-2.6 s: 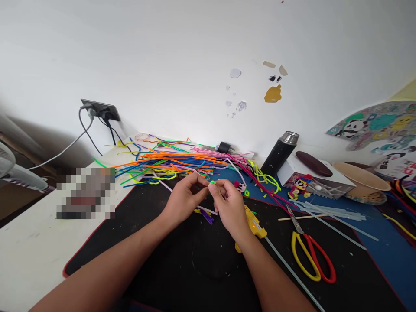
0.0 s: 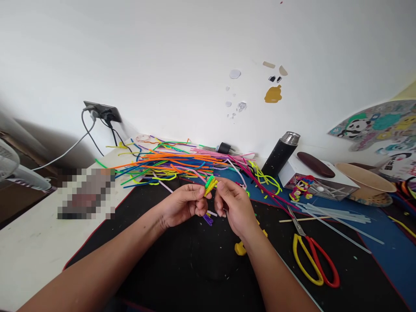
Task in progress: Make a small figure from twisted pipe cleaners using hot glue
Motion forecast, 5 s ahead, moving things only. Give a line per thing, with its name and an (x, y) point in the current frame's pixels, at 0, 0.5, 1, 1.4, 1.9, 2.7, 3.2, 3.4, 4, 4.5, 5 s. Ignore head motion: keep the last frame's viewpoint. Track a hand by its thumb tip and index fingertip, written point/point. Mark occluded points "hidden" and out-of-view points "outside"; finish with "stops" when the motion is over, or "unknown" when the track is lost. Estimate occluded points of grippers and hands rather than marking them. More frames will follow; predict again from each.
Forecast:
green and yellow twisted pipe cleaner piece: (210, 185) (212, 194) (212, 192) (211, 194) (213, 194) (212, 189) (210, 193) (211, 193) (210, 189) (205, 181) (205, 181)
left hand: (208, 189)/(209, 197) (211, 192)/(217, 206) (220, 197)/(215, 211) (221, 198)/(214, 210) (216, 198)/(215, 201) (215, 198)/(213, 198) (211, 192)/(210, 184) (212, 191)/(211, 182) (209, 187)/(208, 182) (204, 180)/(203, 173) (203, 179)/(205, 175)
right hand: (219, 181)/(210, 183) (213, 184)/(212, 190) (211, 184)/(215, 195) (212, 184)/(216, 195) (213, 183)/(215, 191) (213, 183)/(211, 188) (213, 183)/(210, 188) (212, 184)/(209, 188) (215, 180)/(216, 192) (212, 182)/(209, 193) (208, 186)/(208, 194)

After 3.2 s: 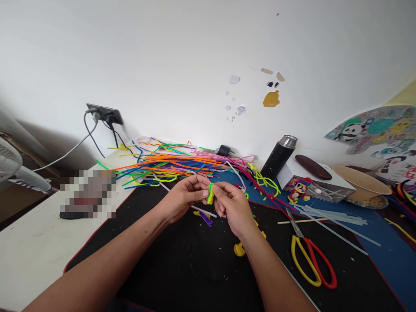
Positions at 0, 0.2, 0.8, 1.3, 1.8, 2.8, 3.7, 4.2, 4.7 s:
green and yellow twisted pipe cleaner piece: (210, 194) (210, 195) (209, 191) (205, 182) (205, 183) (204, 184) (204, 184) (206, 181) (210, 185)
left hand: (210, 193)/(209, 186) (211, 193)/(211, 183) (209, 189)/(208, 183) (204, 181)/(203, 175) (203, 180)/(205, 176) (205, 182)/(202, 182) (204, 182)/(203, 184) (209, 185)/(207, 180) (212, 192)/(208, 187)
right hand: (212, 185)/(209, 189) (211, 185)/(209, 189) (214, 182)/(215, 193) (211, 184)/(209, 194) (208, 187)/(207, 195) (206, 190)/(208, 195) (207, 189)/(206, 199) (215, 182)/(214, 185) (215, 184)/(215, 188)

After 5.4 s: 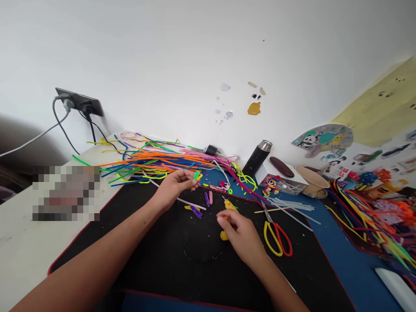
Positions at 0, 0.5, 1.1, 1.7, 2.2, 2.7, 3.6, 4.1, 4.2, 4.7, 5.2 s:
green and yellow twisted pipe cleaner piece: (197, 177) (198, 179) (209, 195) (202, 181) (200, 177) (199, 177) (198, 173) (196, 174) (195, 174) hidden hidden
yellow hot glue gun: (229, 212) (231, 217) (228, 206) (214, 180) (215, 174) (222, 174) (218, 182) (216, 190) stops
left hand: (200, 181)/(195, 178) (201, 184)/(196, 180) (210, 199)/(207, 195) (201, 185)/(200, 181) (200, 182)/(197, 178) (199, 182)/(199, 178) (197, 177)/(197, 169) (202, 183)/(203, 170) (202, 184)/(204, 171) (204, 187)/(208, 176) (204, 187)/(203, 183)
right hand: (219, 216)/(217, 219) (219, 235)/(221, 229) (212, 225)/(214, 219) (206, 192)/(202, 193) (207, 185)/(215, 194) (206, 187)/(204, 183) (224, 184)/(210, 201) (220, 189)/(207, 208) (219, 191)/(206, 208) (217, 192)/(205, 213) (214, 195)/(203, 218)

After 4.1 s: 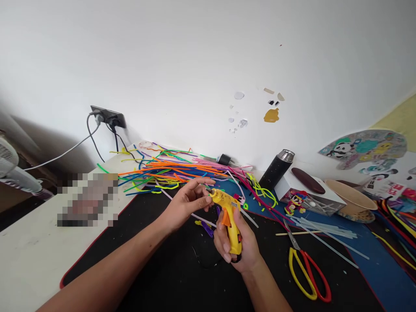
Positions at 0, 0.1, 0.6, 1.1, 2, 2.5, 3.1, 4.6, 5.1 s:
green and yellow twisted pipe cleaner piece: (207, 188) (206, 188) hidden hidden hidden (200, 184) stops
yellow hot glue gun: (229, 213) (228, 214) (227, 217) (225, 217) (234, 190) (236, 189) (231, 191) (225, 194) (225, 194)
left hand: (213, 198)/(215, 183) (213, 200)/(216, 184) (215, 204)/(220, 191) (215, 204)/(214, 199) (205, 192)/(206, 188) (207, 190)/(202, 184) (205, 188)/(202, 183) stops
right hand: (233, 207)/(218, 228) (233, 209)/(217, 229) (231, 210)/(216, 234) (227, 213)/(214, 240) (234, 189)/(222, 199) (235, 186)/(224, 190) (225, 192)/(226, 210) (220, 197)/(225, 212) (221, 196)/(226, 212)

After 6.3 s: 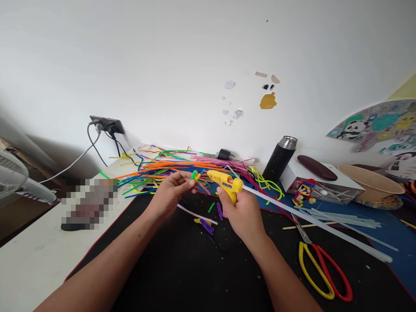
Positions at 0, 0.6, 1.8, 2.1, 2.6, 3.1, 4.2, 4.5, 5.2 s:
green and yellow twisted pipe cleaner piece: (195, 176) (209, 193) (207, 193) (206, 195) (207, 191) (209, 195) (209, 190) (211, 194) (213, 194)
left hand: (197, 181)/(193, 178) (208, 193)/(206, 192) (209, 195)/(207, 198) (208, 197)/(207, 199) (210, 196)/(206, 197) (214, 201)/(209, 202) (210, 194)/(207, 196) (214, 200)/(210, 201) (215, 199)/(211, 207)
right hand: (219, 187)/(226, 206) (213, 188)/(214, 192) (217, 187)/(213, 189) (213, 189)/(211, 192) (214, 188)/(213, 194) (208, 193)/(215, 203) (215, 187)/(214, 189) (211, 191)/(214, 197) (214, 188)/(215, 192)

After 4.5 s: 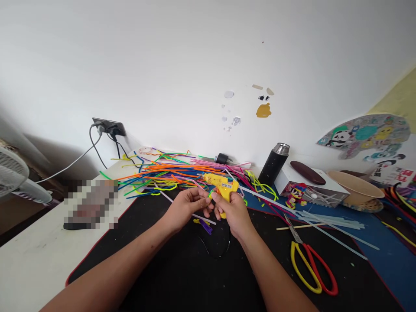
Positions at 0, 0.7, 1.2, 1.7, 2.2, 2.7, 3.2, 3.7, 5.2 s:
green and yellow twisted pipe cleaner piece: (211, 195) (213, 195) (213, 193) (214, 192) (212, 192) (211, 195) (210, 191) (210, 192) (216, 205)
yellow hot glue gun: (222, 187) (226, 187) (224, 187) (224, 186) (225, 185) (224, 185) (223, 186) (223, 185) (230, 185)
left hand: (214, 200)/(210, 201) (215, 199)/(211, 207) (216, 199)/(211, 206) (213, 197)/(212, 197) (212, 195)/(210, 198) (212, 194)/(212, 202) (211, 198)/(209, 197) (213, 200)/(208, 200) (219, 213)/(222, 191)
right hand: (211, 192)/(213, 197) (214, 189)/(214, 193) (212, 191)/(220, 205) (213, 191)/(221, 205) (214, 189)/(217, 198) (213, 191)/(219, 203) (213, 190)/(216, 201) (213, 190)/(216, 200) (231, 180)/(219, 186)

